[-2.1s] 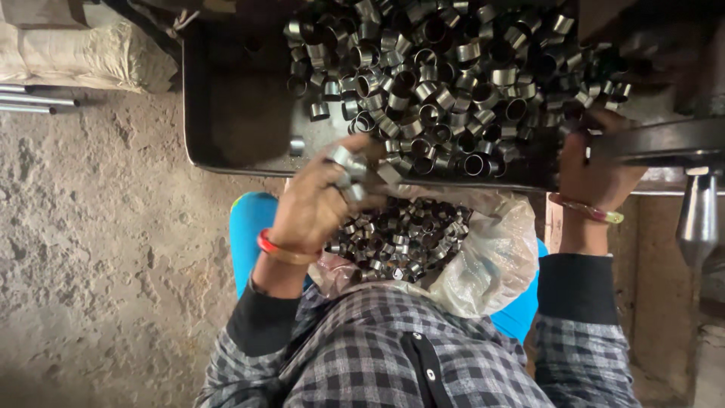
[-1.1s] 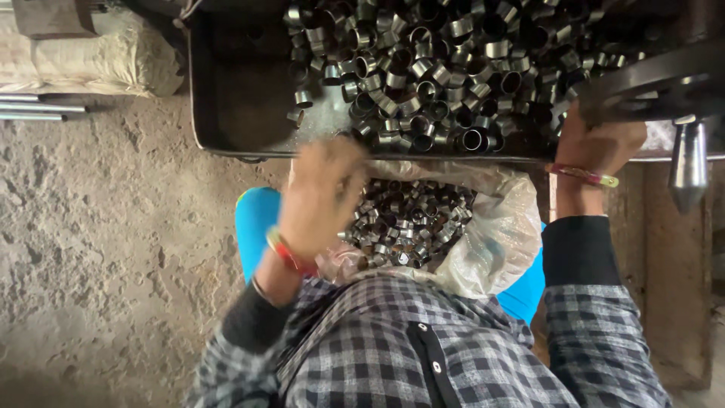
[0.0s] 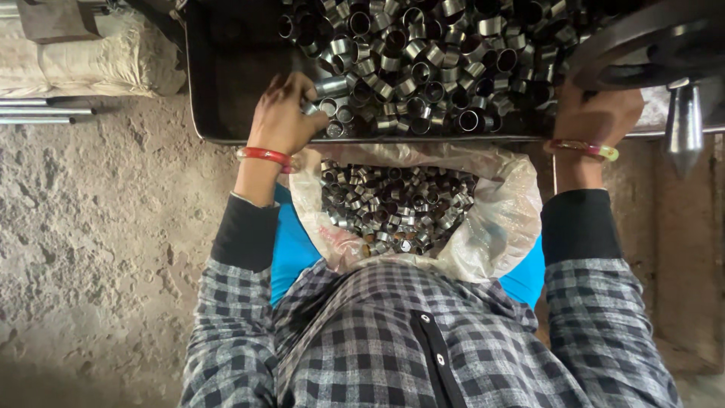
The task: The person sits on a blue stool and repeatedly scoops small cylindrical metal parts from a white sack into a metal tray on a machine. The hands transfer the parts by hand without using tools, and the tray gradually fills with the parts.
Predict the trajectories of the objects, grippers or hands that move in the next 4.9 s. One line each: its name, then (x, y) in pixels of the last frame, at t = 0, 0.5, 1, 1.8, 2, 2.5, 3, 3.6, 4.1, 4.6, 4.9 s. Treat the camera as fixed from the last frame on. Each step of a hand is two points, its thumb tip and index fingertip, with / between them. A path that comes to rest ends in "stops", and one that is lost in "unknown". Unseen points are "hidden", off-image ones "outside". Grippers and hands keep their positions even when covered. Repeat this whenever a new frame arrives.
handful of metal rings: (325, 95) (310, 128) (398, 240) hidden hidden hidden hidden hidden hidden hidden hidden
handful of metal rings: hidden hidden hidden hidden hidden hidden (295, 93) (380, 191) hidden hidden hidden
handful of metal rings: hidden hidden hidden hidden hidden hidden (577, 84) (549, 135) (445, 216) (466, 240) (461, 243)
left hand: (317, 112)/(307, 96) (298, 104)/(308, 102) (397, 196)/(422, 211) (367, 147)/(351, 117) (360, 115)/(325, 55) (324, 86)/(312, 35) (279, 70)/(281, 54) (353, 161)/(386, 150) (416, 220)/(421, 206) (397, 159)/(385, 133) (375, 113)/(357, 64)
right hand: (576, 85)/(587, 69) (578, 83)/(591, 72) (503, 179)/(509, 152) (543, 121)/(603, 73) (530, 109)/(602, 52) (549, 92)/(596, 51) (565, 88)/(580, 71) (567, 120)/(549, 116) (428, 215)/(435, 208) (489, 212)/(475, 221) (485, 214)/(457, 220)

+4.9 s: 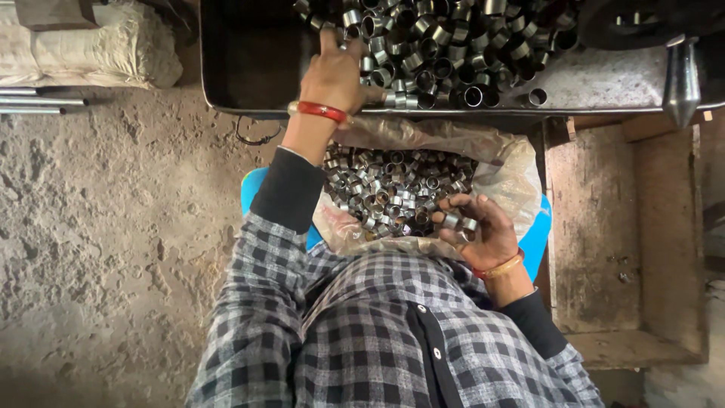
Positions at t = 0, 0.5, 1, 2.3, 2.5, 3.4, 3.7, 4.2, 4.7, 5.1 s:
handful of metal rings: (460, 224) (446, 227) (446, 206) hidden hidden hidden hidden hidden hidden hidden
handful of metal rings: hidden (351, 65) (383, 178) (398, 193) hidden hidden hidden hidden hidden hidden
handful of metal rings: hidden hidden hidden hidden hidden (375, 16) (365, 27) (373, 49) (354, 60) (357, 64)
handful of metal rings: hidden hidden hidden hidden hidden hidden hidden (559, 68) (473, 176) (466, 185)
left hand: (379, 97)/(363, 50) (355, 78)/(350, 51) (374, 153)/(386, 153) (408, 194)/(401, 187) (419, 185)/(392, 167) (388, 24)/(380, 3) (349, 24)/(369, 8) (347, 48)/(372, 25) (334, 55)/(357, 33) (337, 57)/(358, 37)
right hand: (483, 196)/(457, 202) (468, 200)/(427, 198) (454, 203)/(438, 179) (515, 140)/(534, 117) (510, 81)/(585, 17) (552, 1)/outside (678, 19)/outside (604, 52)/(582, 39) (519, 151)/(472, 138) (528, 158)/(468, 148)

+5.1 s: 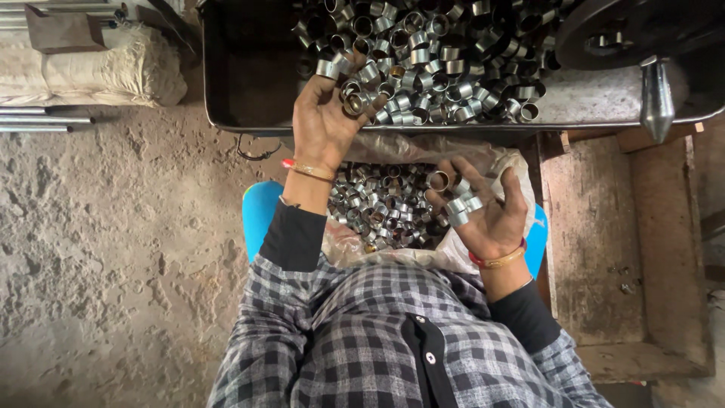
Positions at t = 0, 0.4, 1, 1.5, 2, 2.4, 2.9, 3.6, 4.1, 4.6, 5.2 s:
handful of metal rings: (348, 84) (349, 87) (400, 180) hidden hidden hidden hidden hidden hidden hidden hidden
handful of metal rings: (457, 197) (441, 208) (452, 180) hidden hidden hidden hidden hidden hidden hidden hidden
handful of metal rings: hidden hidden hidden hidden hidden hidden (396, 189) (408, 216) (410, 223) hidden hidden
handful of metal rings: hidden hidden hidden hidden hidden hidden hidden hidden hidden (470, 212) (411, 227)
left hand: (329, 78)/(349, 59) (330, 79)/(349, 57) (379, 162)/(411, 153) (384, 222)/(386, 213) (383, 212)/(385, 208) (394, 210)/(404, 202) (372, 177)/(393, 175) (401, 203)/(416, 198) (413, 213)/(425, 202) (390, 220)/(395, 218) (404, 220)/(410, 214)
right hand: (514, 170)/(457, 161) (500, 189)/(443, 161) (529, 175)/(467, 156) (543, 172)/(526, 150) (492, 105)/(541, 44) (526, 79)/(551, 54) (394, 194)/(399, 171) (439, 176)/(438, 174) (444, 186)/(448, 171) (495, 188)/(460, 189) (409, 234)/(412, 210)

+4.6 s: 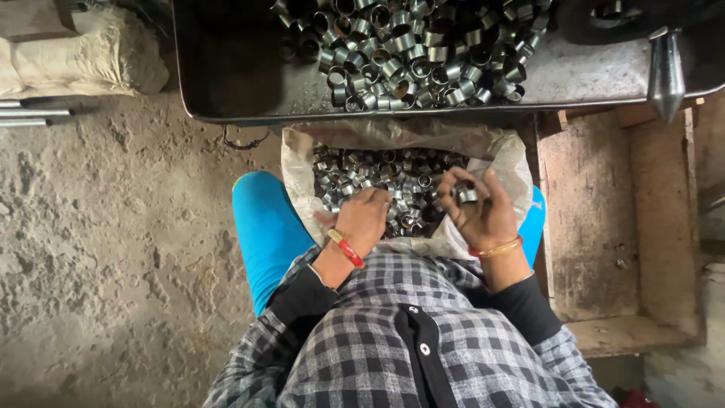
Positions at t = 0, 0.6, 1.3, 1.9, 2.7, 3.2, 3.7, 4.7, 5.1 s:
handful of metal rings: (466, 194) (406, 211) hidden hidden hidden hidden hidden hidden hidden
handful of metal rings: hidden hidden hidden (309, 50) (383, 185) hidden hidden hidden hidden
handful of metal rings: hidden hidden hidden hidden (484, 168) (455, 188) (440, 195) hidden hidden
left hand: (385, 205)/(389, 203) (399, 205)/(405, 198) (365, 99)/(343, 41) (322, 44)/(306, 26) (361, 164)/(389, 157) (393, 181)/(397, 168) (375, 85)/(361, 66) (337, 79)/(340, 56) (269, 34)/(291, 17)
right hand: (491, 169)/(456, 171) (404, 219)/(407, 194) (520, 90)/(546, 60) (508, 73)/(535, 46) (498, 144)/(471, 154) (473, 171)/(444, 154) (502, 171)/(431, 160) (476, 91)/(523, 34) (492, 67)/(516, 50)

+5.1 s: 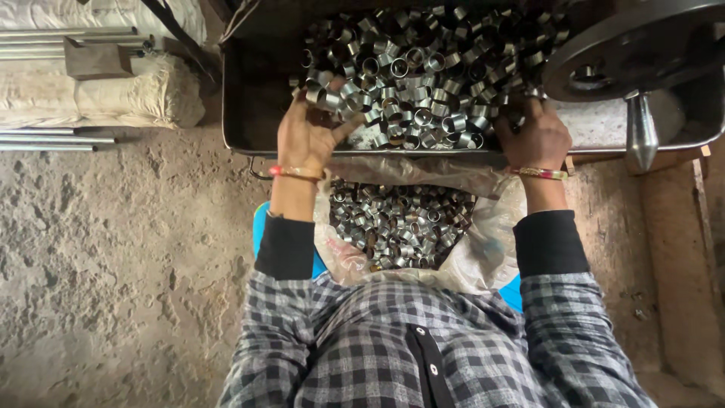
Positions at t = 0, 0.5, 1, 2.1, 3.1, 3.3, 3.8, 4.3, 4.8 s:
handful of metal rings: (332, 96) (366, 149) (401, 229) (391, 235) (407, 245) (406, 241) hidden hidden hidden
left hand: (304, 89)/(323, 75) (324, 127)/(359, 112) (384, 241)/(405, 192) (375, 220)/(390, 219) (405, 231)/(418, 220) (401, 224)/(414, 223) (394, 230)/(395, 227) (381, 224)/(390, 217) (387, 206)/(415, 209)
right hand: (499, 120)/(520, 106) (507, 117)/(520, 104) (500, 120)/(523, 101) (505, 105)/(517, 84) (436, 231)/(431, 215) (444, 224)/(440, 208) (456, 136)/(513, 84) (455, 133)/(496, 98) (443, 196)/(447, 178)

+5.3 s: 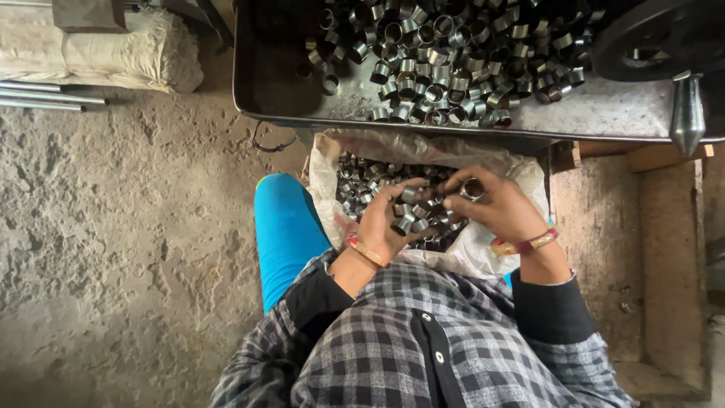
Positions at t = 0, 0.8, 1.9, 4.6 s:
shiny metal ring: (472, 188) (526, 206) hidden hidden
left hand: (400, 185)/(423, 179) (407, 190)/(422, 190) (346, 71)/(340, 38) (382, 74)/(382, 74)
right hand: (448, 204)/(450, 188) (502, 206)/(505, 196) (549, 87)/(560, 72) outside

